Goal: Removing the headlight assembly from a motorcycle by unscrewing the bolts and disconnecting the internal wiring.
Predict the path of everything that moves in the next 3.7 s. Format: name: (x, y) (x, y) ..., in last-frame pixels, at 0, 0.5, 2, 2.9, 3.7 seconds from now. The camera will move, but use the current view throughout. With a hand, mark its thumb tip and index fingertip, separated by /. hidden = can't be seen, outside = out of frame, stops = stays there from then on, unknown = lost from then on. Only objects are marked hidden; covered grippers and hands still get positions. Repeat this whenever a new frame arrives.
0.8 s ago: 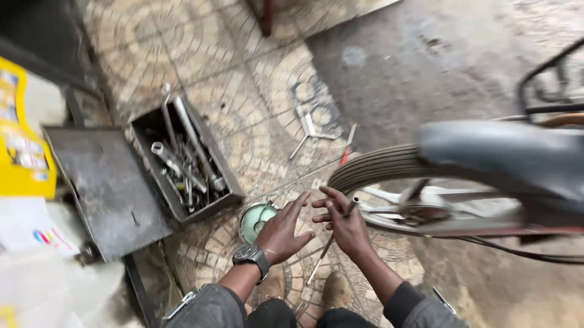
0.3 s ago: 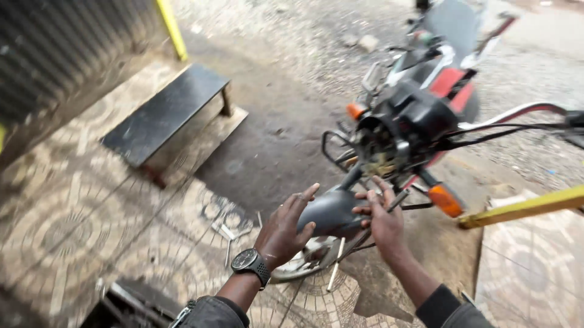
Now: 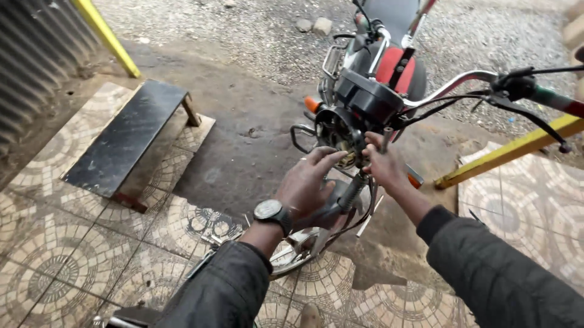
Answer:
metal T-handle socket wrench: (377, 180) (375, 188) (307, 208) (246, 230) (241, 258)
left hand: (331, 186)/(345, 153) (329, 161)/(348, 135) (350, 148)/(359, 131) (243, 214)/(247, 214) (215, 258)/(219, 252)
right hand: (368, 146)/(367, 133) (351, 155)/(358, 148) (326, 183)/(318, 189) (250, 224)/(248, 221) (239, 250)/(244, 256)

